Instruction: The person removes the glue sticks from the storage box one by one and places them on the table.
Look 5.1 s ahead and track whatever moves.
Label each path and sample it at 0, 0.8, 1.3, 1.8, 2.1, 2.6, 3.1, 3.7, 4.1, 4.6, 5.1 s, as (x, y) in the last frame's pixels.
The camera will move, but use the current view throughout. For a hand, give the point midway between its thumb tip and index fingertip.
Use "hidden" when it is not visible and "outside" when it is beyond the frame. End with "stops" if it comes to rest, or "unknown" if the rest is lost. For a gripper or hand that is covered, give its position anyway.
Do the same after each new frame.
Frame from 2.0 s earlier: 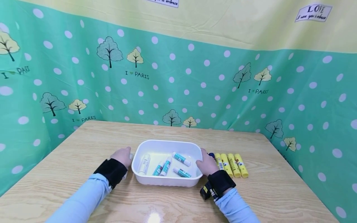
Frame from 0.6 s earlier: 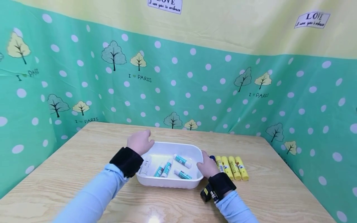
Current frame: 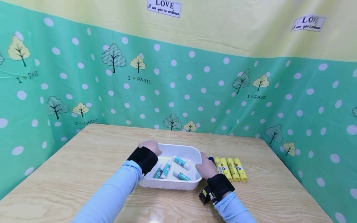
white glue stick: hidden hidden hidden hidden hidden hidden hidden (137, 157) (120, 164) (114, 168) (116, 168)
left hand: (154, 154) (148, 163) (149, 165) (152, 165) (152, 164) (151, 163) (153, 154) (139, 151) (121, 159) (113, 163) (115, 162)

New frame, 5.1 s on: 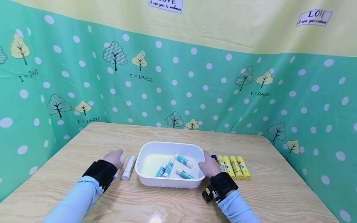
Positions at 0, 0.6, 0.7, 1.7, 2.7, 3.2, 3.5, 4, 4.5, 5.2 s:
left hand: (118, 160) (121, 157) (121, 157) (136, 144) (179, 149) (189, 156) (188, 162) stops

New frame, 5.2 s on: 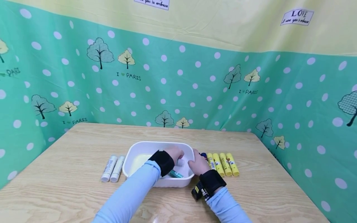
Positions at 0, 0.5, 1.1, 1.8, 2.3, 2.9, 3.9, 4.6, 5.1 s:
teal and white glue stick: (178, 161) (174, 153) (150, 147) (120, 141) (102, 156) (100, 167) (101, 171) stops
left hand: (176, 163) (172, 155) (160, 137) (116, 142) (97, 158) (97, 165) (99, 161) (119, 148) (148, 142)

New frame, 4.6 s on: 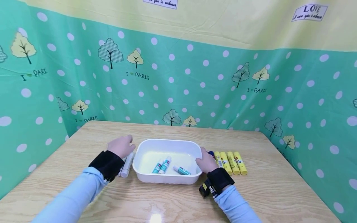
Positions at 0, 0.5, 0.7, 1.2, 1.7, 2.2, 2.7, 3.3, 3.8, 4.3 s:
left hand: (129, 145) (156, 140) (162, 140) (159, 149) (156, 161) (155, 166) (155, 163) stops

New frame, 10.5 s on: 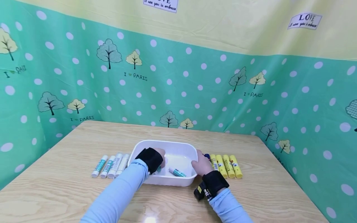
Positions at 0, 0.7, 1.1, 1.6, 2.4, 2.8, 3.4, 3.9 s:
teal and white glue stick: (160, 168) (160, 168) (158, 168) (156, 148) (104, 151) (95, 162) (90, 165) (95, 164)
left hand: (159, 165) (158, 166) (157, 165) (154, 149) (102, 154) (90, 163) (85, 165) (89, 164)

